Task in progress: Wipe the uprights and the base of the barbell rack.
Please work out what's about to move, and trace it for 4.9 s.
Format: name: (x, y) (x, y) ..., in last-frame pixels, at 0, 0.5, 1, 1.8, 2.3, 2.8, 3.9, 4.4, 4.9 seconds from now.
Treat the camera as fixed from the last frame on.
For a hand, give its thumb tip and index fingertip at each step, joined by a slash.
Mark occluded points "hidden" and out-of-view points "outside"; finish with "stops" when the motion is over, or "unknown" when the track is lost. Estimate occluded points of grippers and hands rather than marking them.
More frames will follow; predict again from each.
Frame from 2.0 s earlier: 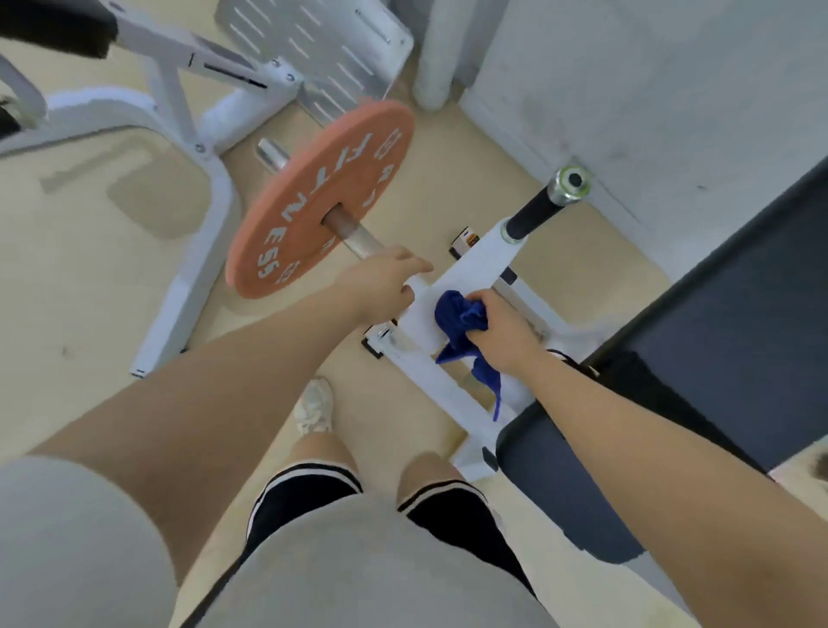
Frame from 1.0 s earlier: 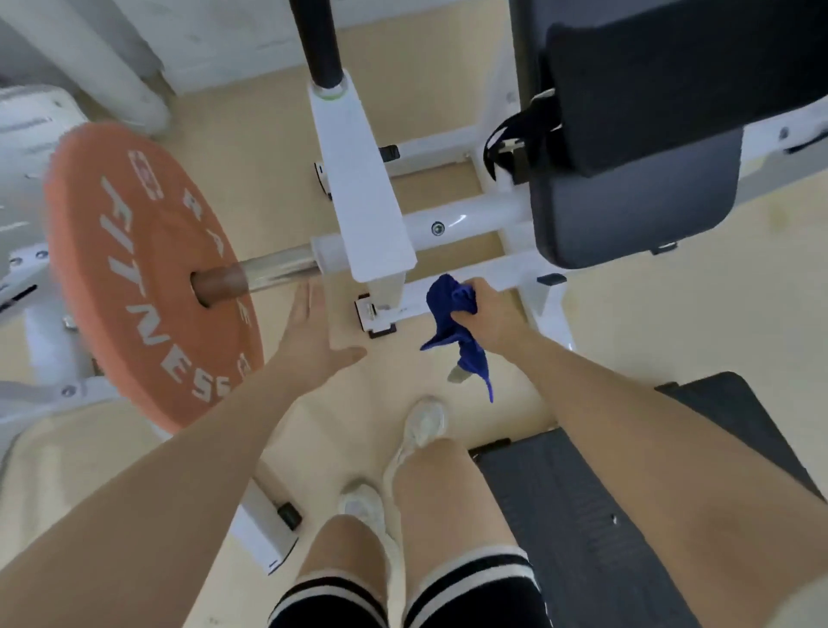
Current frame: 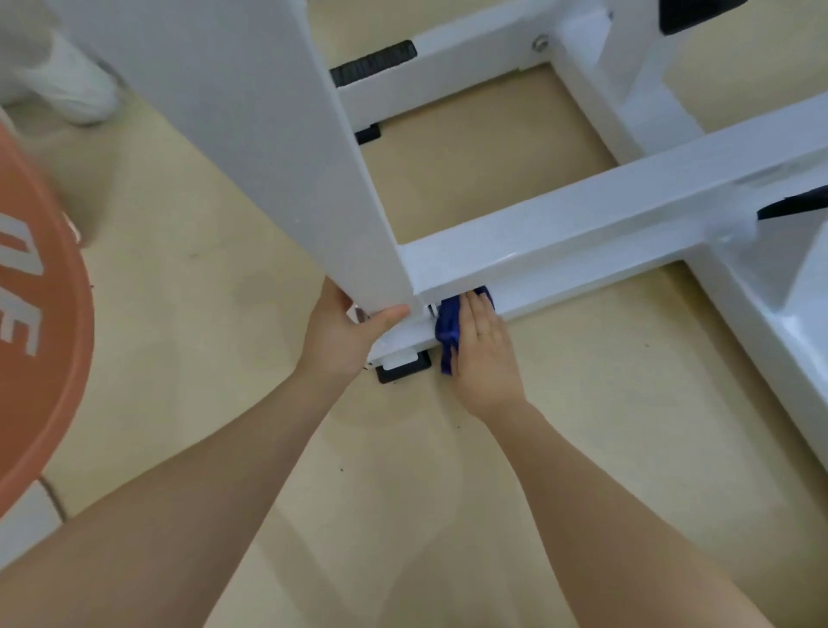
blue cleaning cloth: (454, 321) (478, 316) (572, 287) (579, 288) (485, 314) (399, 378) (355, 354) (429, 336) (448, 329)
left hand: (406, 307)/(373, 269) (400, 309)/(372, 270) (436, 346)/(448, 345) (474, 314)/(511, 227) (423, 351)/(468, 282) (321, 383)/(331, 334) (290, 354)/(308, 342) (360, 371)/(365, 334) (364, 369)/(369, 330)
right hand: (457, 345)/(464, 290) (501, 329)/(489, 274) (566, 321)/(601, 256) (603, 275)/(628, 271) (471, 320)/(473, 312) (421, 375)/(403, 363) (379, 388)/(369, 362) (426, 345)/(442, 317) (450, 334)/(469, 307)

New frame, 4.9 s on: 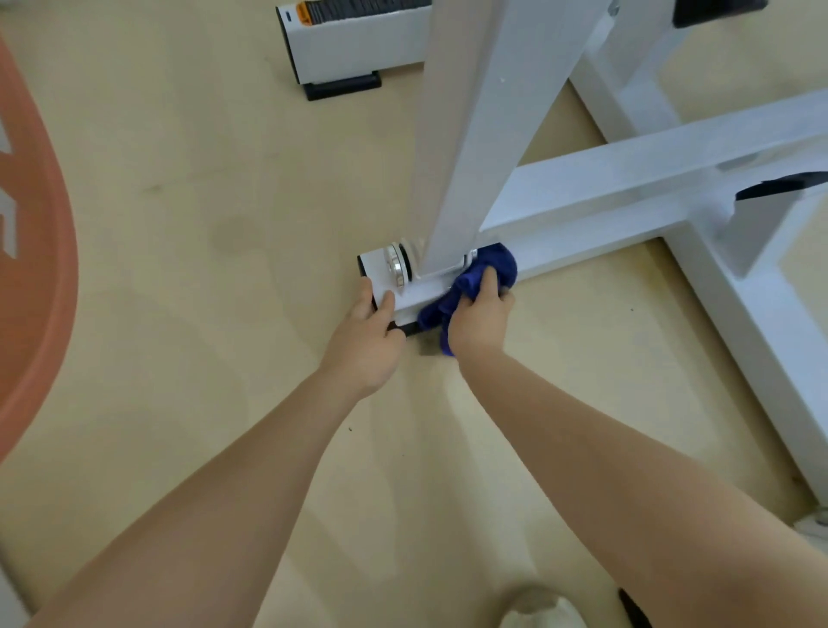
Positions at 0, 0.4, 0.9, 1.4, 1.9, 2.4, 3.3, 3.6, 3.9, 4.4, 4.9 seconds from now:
blue cleaning cloth: (468, 285) (480, 283) (497, 283) (608, 241) (644, 222) (671, 216) (776, 286) (795, 349) (785, 319) (803, 364) outside
left hand: (391, 318)/(391, 281) (396, 344)/(389, 283) (393, 343)/(389, 281) (536, 313)/(538, 265) (538, 284)/(549, 230) (544, 283)/(552, 225) (686, 285)/(729, 249) (691, 307)/(726, 258) (683, 306)/(716, 261) (692, 307)/(740, 271) (712, 308)/(745, 268)
right hand: (474, 289)/(488, 264) (494, 293)/(485, 266) (517, 294)/(508, 264) (615, 280)/(618, 227) (637, 222)/(641, 186) (649, 232)/(673, 196) (729, 276)/(771, 265) (763, 345)/(777, 324) (752, 323)/(772, 297) (767, 366)/(792, 339) (797, 442)/outside

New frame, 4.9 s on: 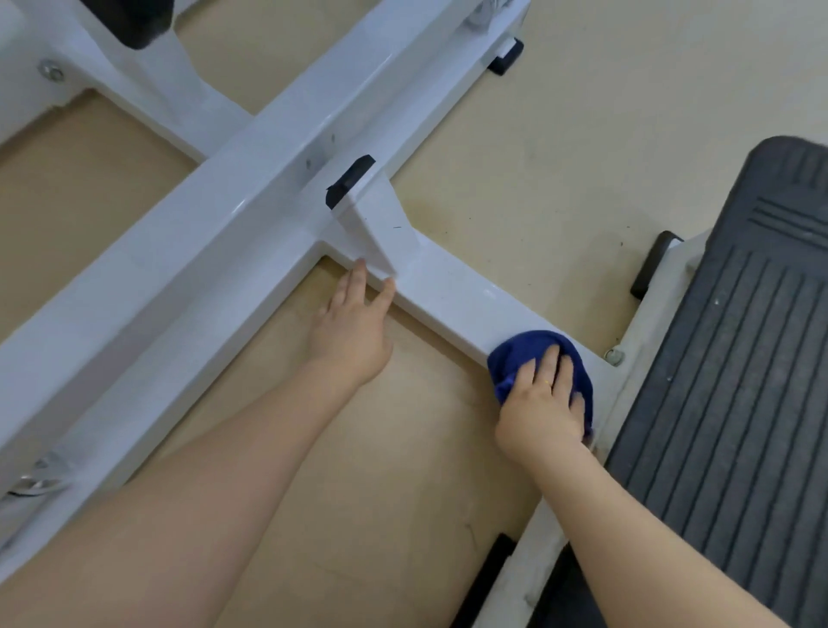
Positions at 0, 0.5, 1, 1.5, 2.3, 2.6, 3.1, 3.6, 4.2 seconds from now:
blue cleaning cloth: (540, 372) (528, 375) (464, 309) (476, 307) (517, 322) (455, 317) (429, 297) (501, 333) (545, 356)
left hand: (381, 325)/(391, 263) (380, 327)/(391, 266) (375, 313)/(402, 263) (373, 315)/(401, 264) (359, 321)/(395, 265) (298, 319)/(334, 265) (306, 367)/(323, 308) (424, 356)/(442, 299) (401, 331)/(440, 276)
right hand: (515, 400)/(534, 342) (496, 389)/(540, 336) (421, 319)/(453, 261) (465, 292)/(460, 263) (489, 322)/(487, 266) (444, 367)/(424, 357) (420, 324)/(395, 295) (489, 379)/(447, 335) (523, 372)/(542, 310)

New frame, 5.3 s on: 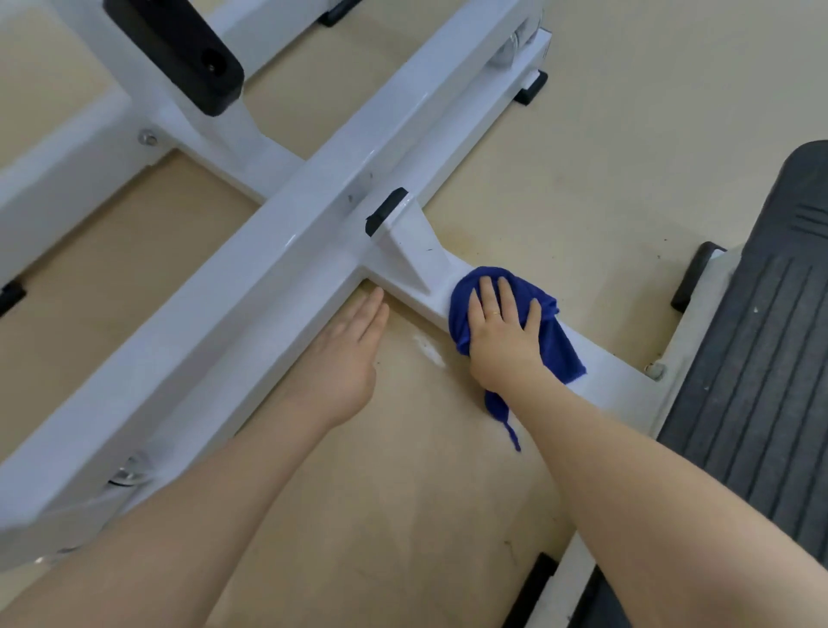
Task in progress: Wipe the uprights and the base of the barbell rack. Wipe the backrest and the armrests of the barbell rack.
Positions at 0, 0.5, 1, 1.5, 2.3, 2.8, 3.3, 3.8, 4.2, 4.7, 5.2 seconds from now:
blue cleaning cloth: (511, 330) (436, 305) (392, 327) hidden hidden hidden hidden hidden hidden hidden hidden
left hand: (362, 352)/(382, 290) (306, 355)/(314, 280) (235, 350)/(237, 248) unknown
right hand: (476, 338)/(475, 283) (421, 319)/(426, 270) (400, 314)/(373, 268) unknown

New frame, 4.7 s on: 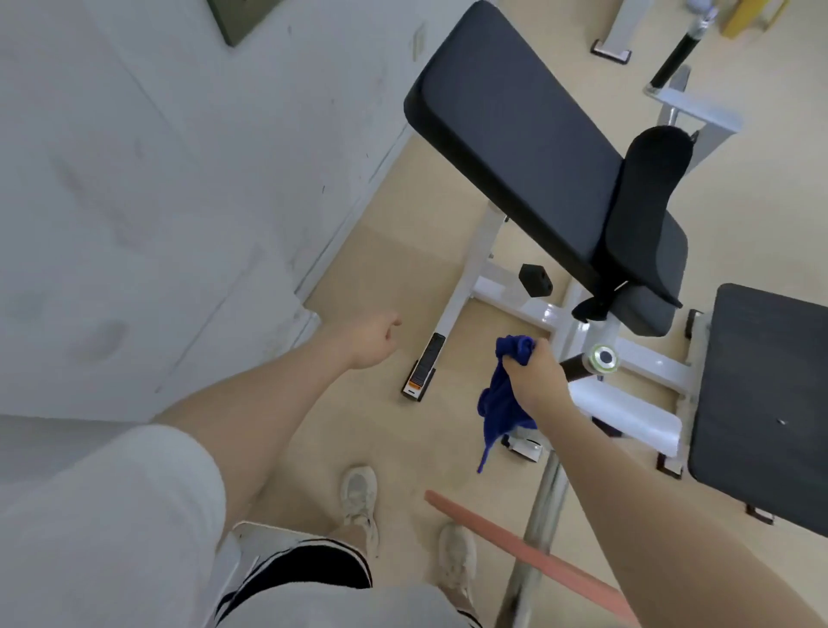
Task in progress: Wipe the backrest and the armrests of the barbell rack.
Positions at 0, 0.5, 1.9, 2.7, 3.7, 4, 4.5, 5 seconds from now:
blue cleaning cloth: (505, 392) (465, 331) (452, 308) (458, 296) (439, 344) (443, 333) (449, 312) (449, 313)
left hand: (389, 335)/(396, 321) (395, 272)/(399, 270) (436, 306)/(450, 296) (440, 294)/(456, 289) (436, 321)/(448, 311) (443, 312)/(450, 311) (445, 312)/(450, 313) (440, 321)/(449, 311)
right hand: (508, 356)/(515, 351) (477, 321)/(481, 312) (439, 311)/(448, 305) (449, 302)/(461, 290) (435, 342)/(440, 338) (441, 328)/(455, 317) (454, 297)/(455, 296) (452, 304)/(465, 295)

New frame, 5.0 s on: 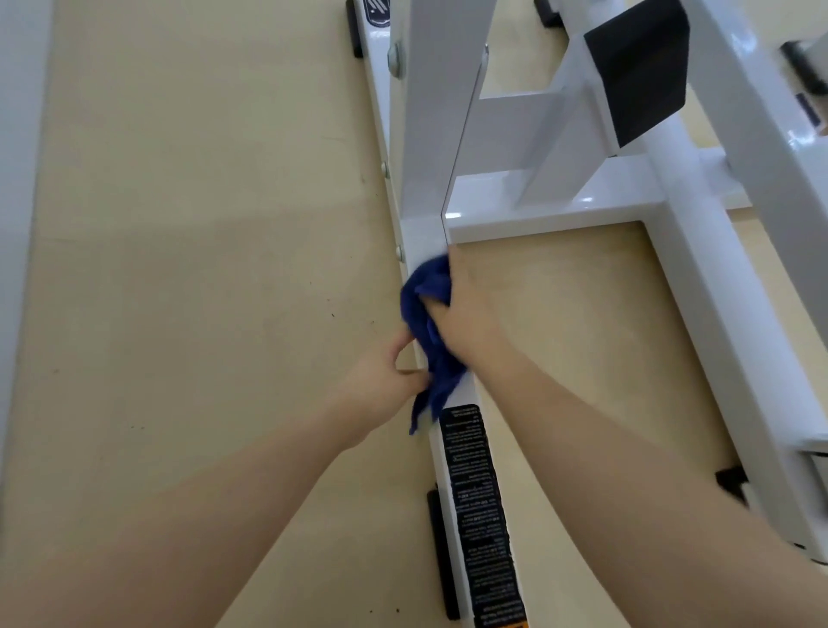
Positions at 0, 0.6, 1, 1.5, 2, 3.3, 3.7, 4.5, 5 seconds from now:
blue cleaning cloth: (431, 328) (450, 380) (468, 476) (458, 452) (470, 531) (439, 380) (429, 350) (440, 337) (446, 305)
left hand: (431, 372)/(430, 324) (411, 391)/(443, 334) (412, 403)/(439, 333) (406, 399)/(437, 353) (353, 404)/(374, 363) (332, 345)/(354, 317) (334, 332)/(352, 302) (411, 313)/(430, 297) (410, 259)/(435, 267)
right hand: (425, 301)/(440, 256) (441, 346)/(436, 348) (455, 446)/(460, 389) (454, 469)/(424, 397) outside/(454, 597) (402, 412)/(395, 376) (402, 331)/(387, 276) (434, 303)/(431, 309) (459, 250)/(450, 247)

